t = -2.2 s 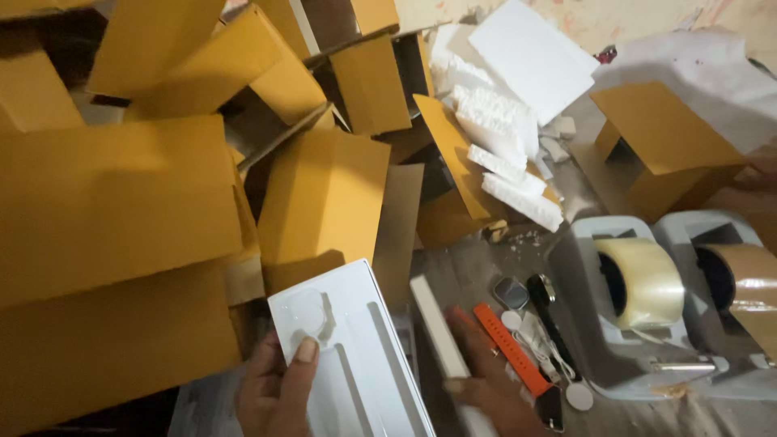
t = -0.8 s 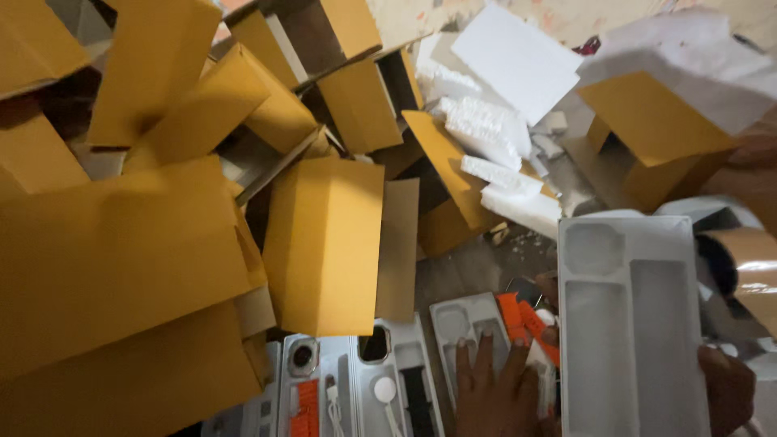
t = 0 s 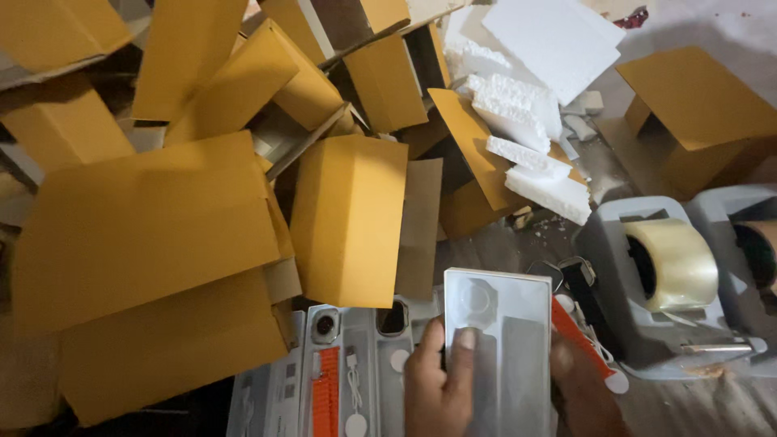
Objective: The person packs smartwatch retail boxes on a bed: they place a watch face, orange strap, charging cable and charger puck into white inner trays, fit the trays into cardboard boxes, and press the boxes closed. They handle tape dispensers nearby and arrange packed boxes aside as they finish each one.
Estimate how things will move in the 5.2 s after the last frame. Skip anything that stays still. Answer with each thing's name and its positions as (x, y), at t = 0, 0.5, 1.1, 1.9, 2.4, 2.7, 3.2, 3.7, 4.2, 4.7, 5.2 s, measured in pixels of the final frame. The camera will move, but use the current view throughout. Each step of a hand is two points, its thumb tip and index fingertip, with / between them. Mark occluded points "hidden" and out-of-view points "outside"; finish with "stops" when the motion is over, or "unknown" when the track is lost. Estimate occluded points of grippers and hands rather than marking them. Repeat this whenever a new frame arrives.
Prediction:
white watch box with moulded tray: (490, 356) (486, 365) (505, 393) stops
white watch box with translucent tray: (498, 364) (329, 389) (330, 382) stops
silver smartwatch face: (545, 274) (545, 274) (544, 273) (542, 271) (518, 308) (489, 324) (495, 328) (547, 342) (523, 350) (513, 314) (531, 320)
left hand: (472, 332)/(470, 309) (294, 378)/(296, 371) (325, 358)/(315, 338) (458, 354)/(458, 334) (463, 341)/(464, 316) (430, 340)/(460, 316) (430, 334)/(471, 314) (429, 333)/(481, 314) (469, 344)/(513, 327) (426, 361)/(490, 311) (470, 354)/(479, 336)
right hand: (543, 321)/(536, 307) (501, 335)/(508, 319) (515, 353)/(521, 298) (536, 286)/(539, 251) (538, 296)/(522, 282) (551, 293)/(490, 299) (559, 292)/(496, 300) (584, 285)/(490, 299) (534, 304)/(527, 270) (559, 294)/(492, 297) (584, 292)/(503, 295)

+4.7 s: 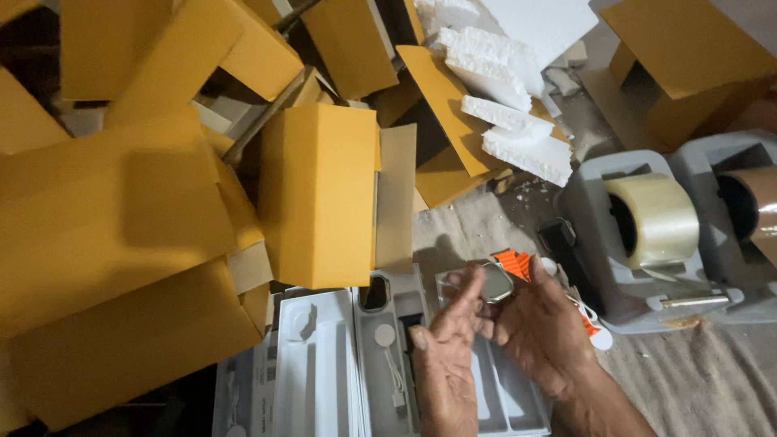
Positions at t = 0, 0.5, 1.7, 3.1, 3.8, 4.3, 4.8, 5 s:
silver smartwatch face: (493, 283) (510, 286) (546, 347) (466, 292) (488, 294) stops
left hand: (412, 334)/(473, 279) (456, 322)/(464, 304) (543, 378)/(509, 309) (454, 321)/(440, 280) (515, 433)/(488, 390) (510, 409)/(501, 379) (545, 288)/(560, 288) (570, 275)/(575, 267)
right hand: (541, 256)/(476, 264) (565, 252)/(486, 261) (623, 275)/(490, 229) (485, 314)/(493, 280) (508, 309)/(509, 283) (499, 295)/(514, 268) (744, 301)/(748, 283) (775, 297)/(776, 282)

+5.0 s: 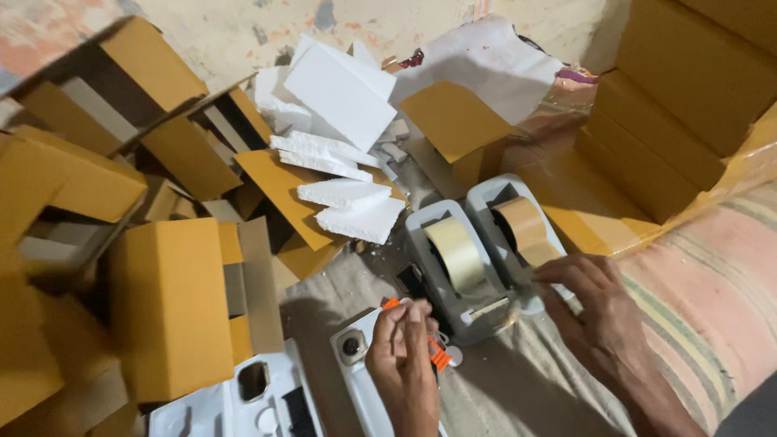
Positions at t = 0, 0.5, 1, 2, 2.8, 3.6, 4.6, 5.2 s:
piece of clear tape: hidden hidden hidden (501, 281) (512, 348) (503, 350) (472, 339) (370, 327)
left hand: (414, 312)/(420, 303) (441, 326)/(445, 324) (497, 359)/(502, 334) (497, 358)/(501, 325) (474, 342)/(503, 326) (495, 345)/(498, 359) (453, 343)/(456, 319) (292, 417)/(289, 368)
right hand: (543, 289)/(542, 278) (499, 295)/(511, 286) (513, 269)/(523, 265) (511, 273)/(515, 234) (529, 344)/(546, 313) (509, 351)/(506, 356) (493, 343)/(481, 340) (379, 321)/(381, 324)

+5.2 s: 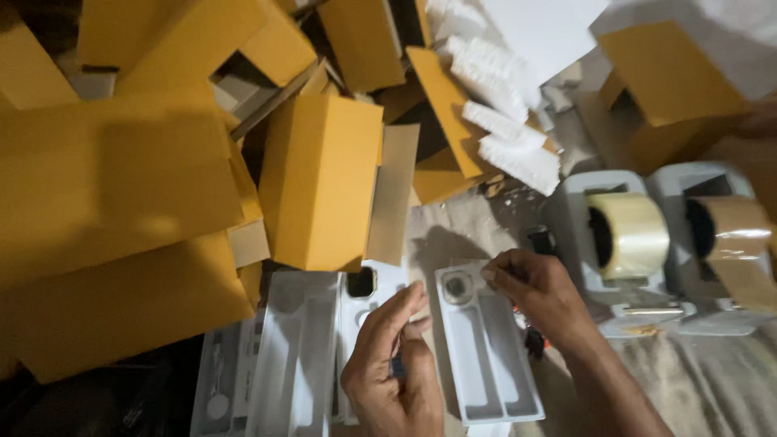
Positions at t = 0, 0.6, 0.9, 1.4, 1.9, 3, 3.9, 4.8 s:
piece of clear tape: (476, 277) (471, 292) (468, 293) (462, 295) (457, 293) hidden hidden hidden
left hand: (404, 333)/(414, 287) (389, 335)/(396, 293) (385, 340)/(397, 295) (423, 346)/(425, 301) (458, 340)/(434, 285) (452, 333)/(431, 285) (455, 338)/(430, 287) (422, 333)/(426, 282)
right hand: (489, 274)/(486, 277) (484, 288)/(486, 281) (481, 290)/(482, 283) (474, 292)/(478, 285) (468, 289)/(473, 285) (488, 300)/(470, 275) (489, 318)/(470, 278) (446, 372)/(443, 309)

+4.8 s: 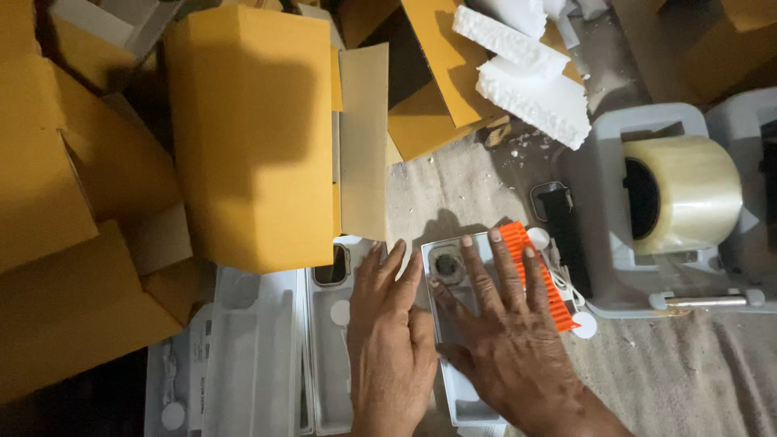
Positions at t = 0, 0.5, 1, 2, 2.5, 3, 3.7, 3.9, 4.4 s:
left hand: (410, 310)/(413, 249) (449, 305)/(420, 242) (441, 308)/(418, 245) (420, 311)/(420, 259) (410, 308)/(416, 245) (428, 296)/(425, 245) (453, 286)/(449, 240) (452, 282)/(438, 234) (421, 263)/(405, 224)
right hand: (440, 349)/(435, 279) (444, 328)/(440, 238) (447, 335)/(460, 243) (431, 352)/(456, 260) (448, 331)/(493, 236) (453, 321)/(485, 237) (504, 284)/(535, 201) (769, 312)/outside (522, 284)/(520, 245)

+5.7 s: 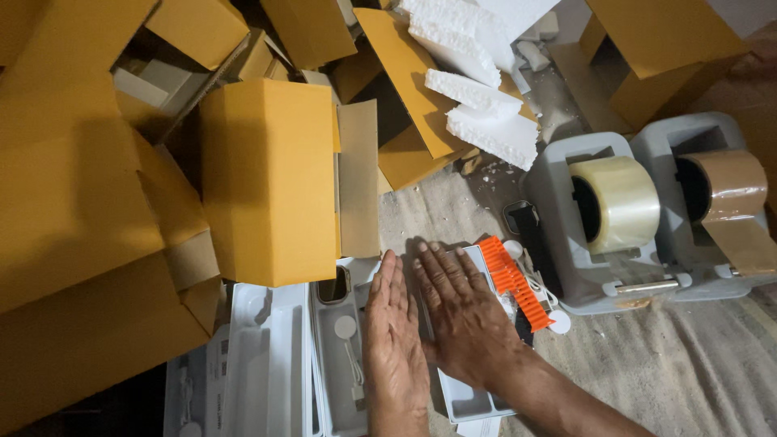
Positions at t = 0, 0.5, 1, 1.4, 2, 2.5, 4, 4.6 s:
right hand: (416, 335)/(420, 259) (419, 343)/(434, 256) (416, 344)/(439, 250) (423, 386)/(432, 291) (423, 390)/(451, 287) (417, 359)/(415, 264) (426, 370)/(420, 274) (424, 376)/(458, 275)

